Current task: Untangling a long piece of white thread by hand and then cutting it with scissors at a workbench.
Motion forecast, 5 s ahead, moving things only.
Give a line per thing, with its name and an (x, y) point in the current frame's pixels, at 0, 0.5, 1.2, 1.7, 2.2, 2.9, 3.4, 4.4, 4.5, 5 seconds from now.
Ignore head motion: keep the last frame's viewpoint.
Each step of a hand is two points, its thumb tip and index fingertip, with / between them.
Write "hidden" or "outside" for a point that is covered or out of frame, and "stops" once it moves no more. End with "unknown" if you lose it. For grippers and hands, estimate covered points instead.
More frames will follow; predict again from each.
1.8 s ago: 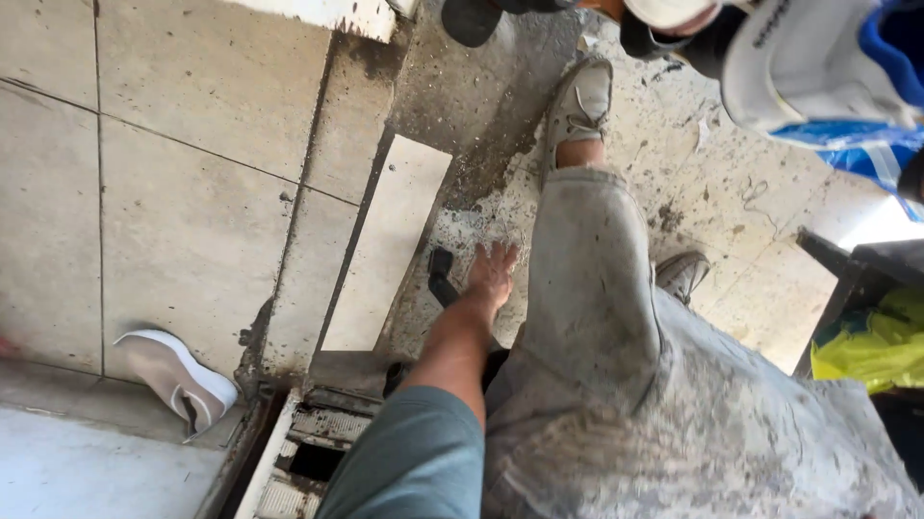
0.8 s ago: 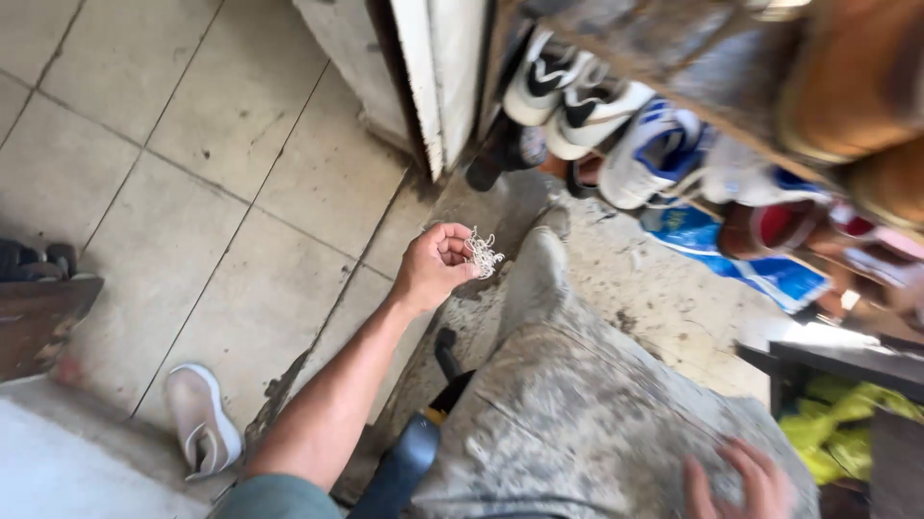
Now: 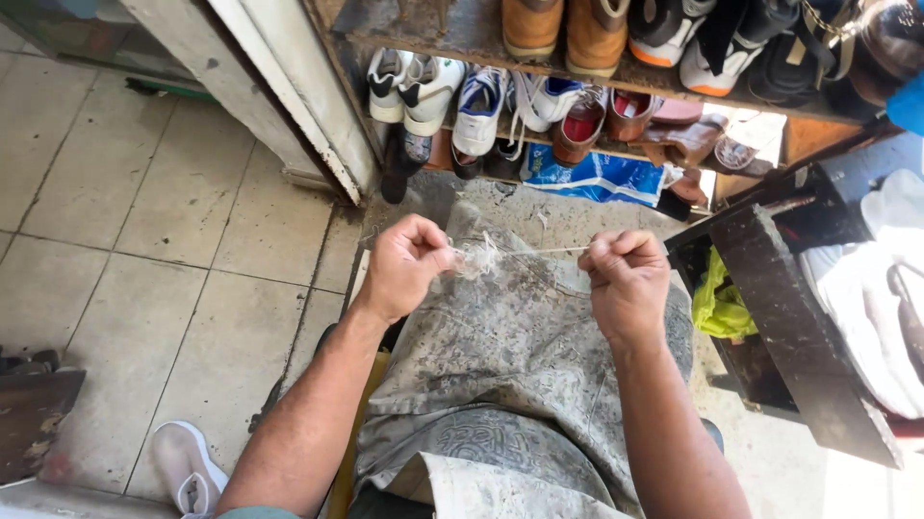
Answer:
tangled white thread: (479, 257) (463, 276) (526, 254) (530, 272) (503, 274) (476, 292) (475, 285) (488, 287) (484, 291) (474, 285)
left hand: (448, 254)/(441, 243) (453, 272)/(453, 259) (489, 260)/(485, 238) (527, 288)/(529, 255) (481, 266)/(482, 265) (433, 289)/(433, 272) (467, 299)/(467, 274) (459, 286)/(454, 280) (458, 285)/(453, 278) (454, 278)/(450, 267)
right hand: (595, 245)/(621, 249) (521, 279)/(536, 250) (556, 241)/(576, 235) (563, 243)/(581, 239) (646, 273)/(660, 256) (587, 313)/(592, 288) (484, 295)/(486, 272) (533, 287)/(554, 277) (534, 284)/(553, 269) (493, 290)/(500, 269)

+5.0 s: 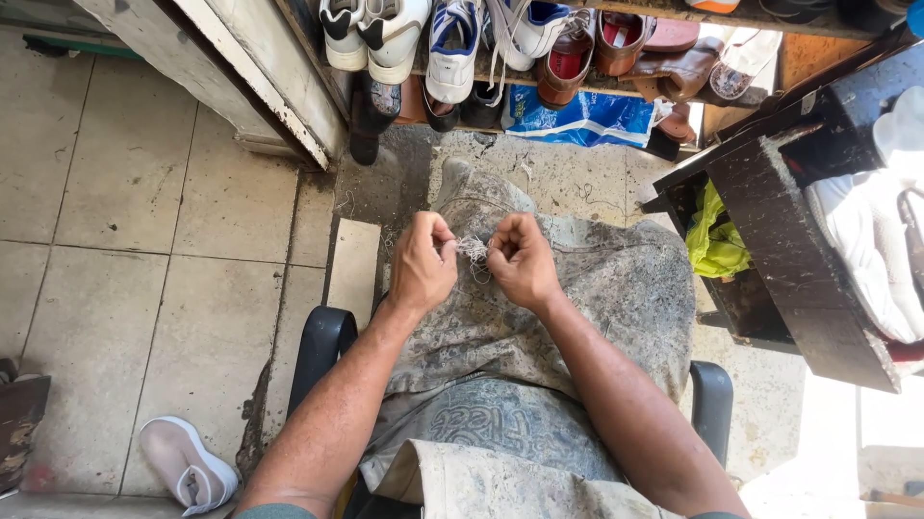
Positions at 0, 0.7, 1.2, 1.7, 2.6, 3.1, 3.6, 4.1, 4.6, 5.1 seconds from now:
tangled white thread: (472, 251) (489, 253) (496, 253) (503, 264) (485, 263) (491, 256) (497, 269) (525, 244) (541, 238) (539, 241)
left hand: (450, 245)/(445, 235) (475, 256)/(461, 230) (477, 255)/(466, 222) (493, 262)/(483, 227) (461, 253)/(452, 227) (467, 252)/(461, 230) (480, 248)/(467, 237) (473, 267)/(479, 216) (385, 229)/(391, 221) (493, 249)/(493, 235)
right hand: (493, 254)/(498, 231) (555, 233)/(578, 213) (535, 244)/(536, 232) (502, 260)/(499, 258) (534, 240)/(541, 228) (518, 242)/(545, 228) (505, 236)/(527, 224) (545, 205)/(564, 199) (570, 201)/(588, 192) (557, 202)/(573, 191)

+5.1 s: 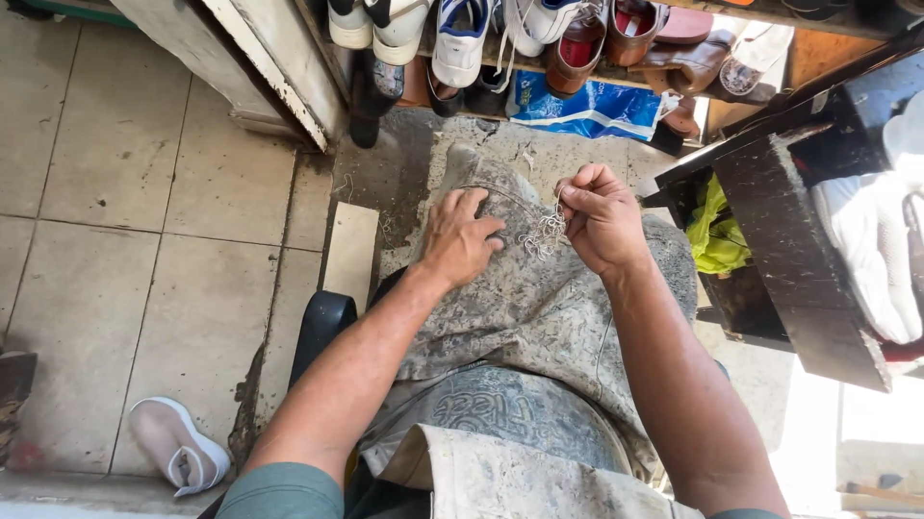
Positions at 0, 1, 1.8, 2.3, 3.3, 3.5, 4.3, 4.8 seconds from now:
tangled white thread: (546, 231) (458, 254) (496, 251) (558, 269) (510, 211) (502, 201) (451, 196) (460, 186)
left hand: (499, 237)/(499, 222) (502, 339)/(500, 338) (489, 252)/(484, 231) (555, 280)/(557, 261) (505, 188)/(489, 180) (495, 180)/(481, 168) (449, 187)/(447, 162) (454, 176)/(460, 146)
right hand: (566, 191)/(584, 181) (486, 288)/(492, 277) (495, 310)/(506, 274) (570, 278)/(600, 256) (515, 269)/(534, 221) (503, 254)/(523, 205) (602, 207)/(615, 193) (623, 206)/(642, 181)

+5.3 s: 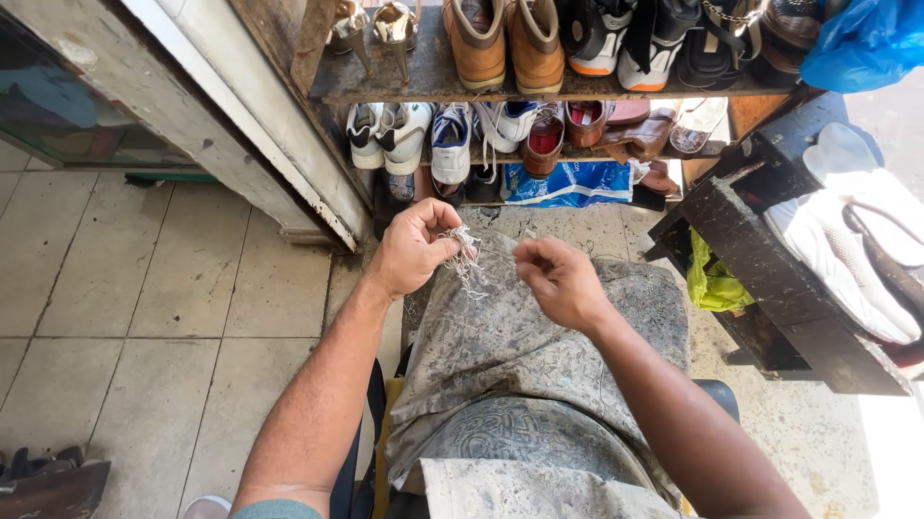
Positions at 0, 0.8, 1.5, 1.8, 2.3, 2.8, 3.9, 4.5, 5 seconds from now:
tangled white thread: (466, 254) (477, 254) (487, 255) (491, 271) (502, 277) (494, 288) (508, 290) stops
left hand: (461, 242)/(464, 221) (480, 255)/(486, 241) (484, 249)/(484, 223) (487, 259)/(484, 234) (493, 271)/(493, 235) (489, 272)/(490, 244) (500, 285)/(489, 250) (488, 289)/(477, 259) (498, 294)/(491, 263)
right hand: (518, 272)/(513, 263) (501, 247)/(523, 242) (528, 247)/(552, 237) (530, 252)/(545, 231) (516, 275)/(512, 269) (511, 280)/(524, 255) (516, 287)/(509, 275) (543, 269)/(562, 253) (525, 289)/(518, 287)

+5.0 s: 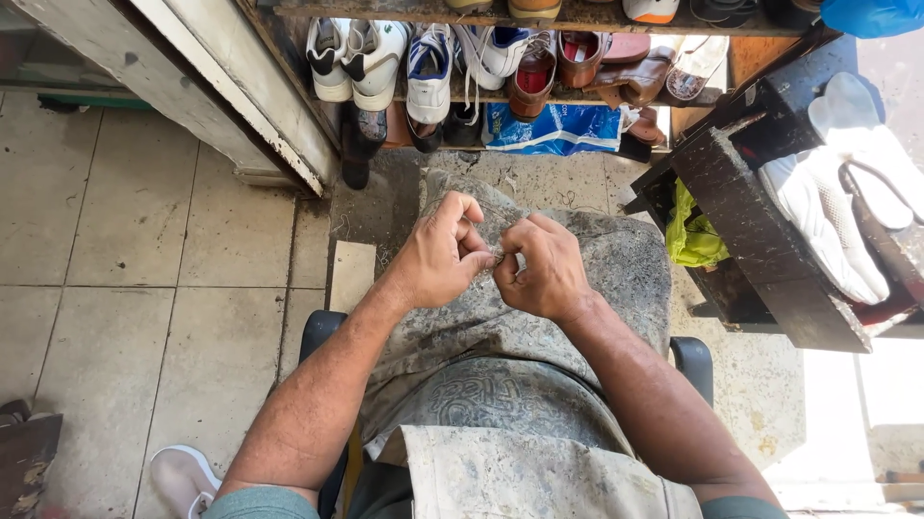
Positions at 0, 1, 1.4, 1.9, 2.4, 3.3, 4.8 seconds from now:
tangled white thread: (495, 255) (484, 254) (497, 234) (503, 247) (494, 244) (497, 243) (507, 237)
left hand: (485, 257)/(478, 223) (469, 243)/(466, 222) (464, 237)/(460, 214) (489, 244)/(489, 245) (475, 246)/(470, 238) (495, 250)/(491, 217) (520, 247)/(510, 225)
right hand: (515, 252)/(508, 251) (504, 247)/(500, 234) (521, 241)/(540, 232) (513, 243)/(538, 233) (516, 243)/(527, 224) (520, 231)/(543, 206) (521, 238)/(549, 195)

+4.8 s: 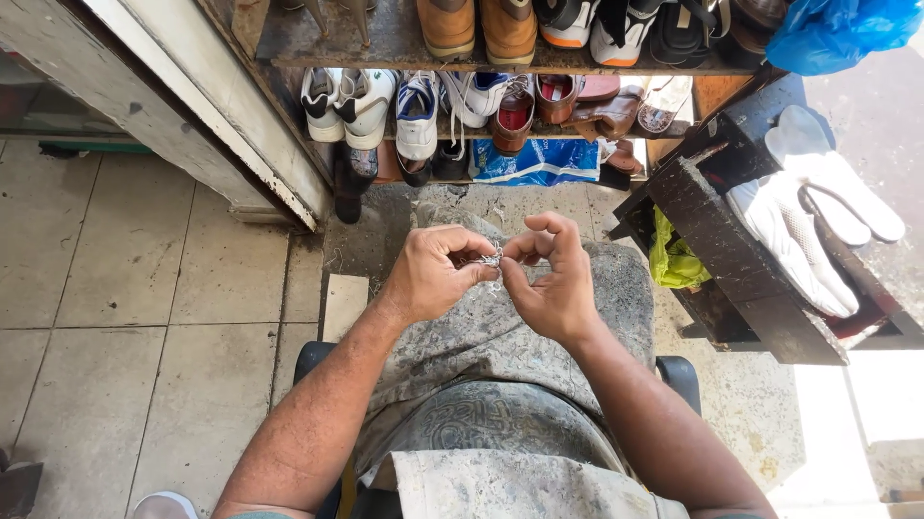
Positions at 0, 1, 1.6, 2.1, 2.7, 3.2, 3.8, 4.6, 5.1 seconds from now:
tangled white thread: (492, 261) (500, 277) (497, 261) (495, 278) (503, 265) (499, 270) (515, 262) (523, 261) (513, 274)
left hand: (505, 270)/(495, 250) (487, 269)/(484, 261) (480, 267)/(477, 262) (478, 273)/(476, 272) (473, 261)/(471, 253) (482, 272)/(474, 262) (490, 274)/(482, 243) (459, 268)/(455, 244) (500, 268)/(495, 245)
right hand: (505, 262)/(529, 221) (510, 273)/(526, 255) (505, 268)/(528, 247) (519, 269)/(524, 255) (517, 270)/(542, 254) (515, 269)/(543, 259) (533, 264)/(557, 257) (537, 262)/(556, 249) (536, 261)/(558, 243)

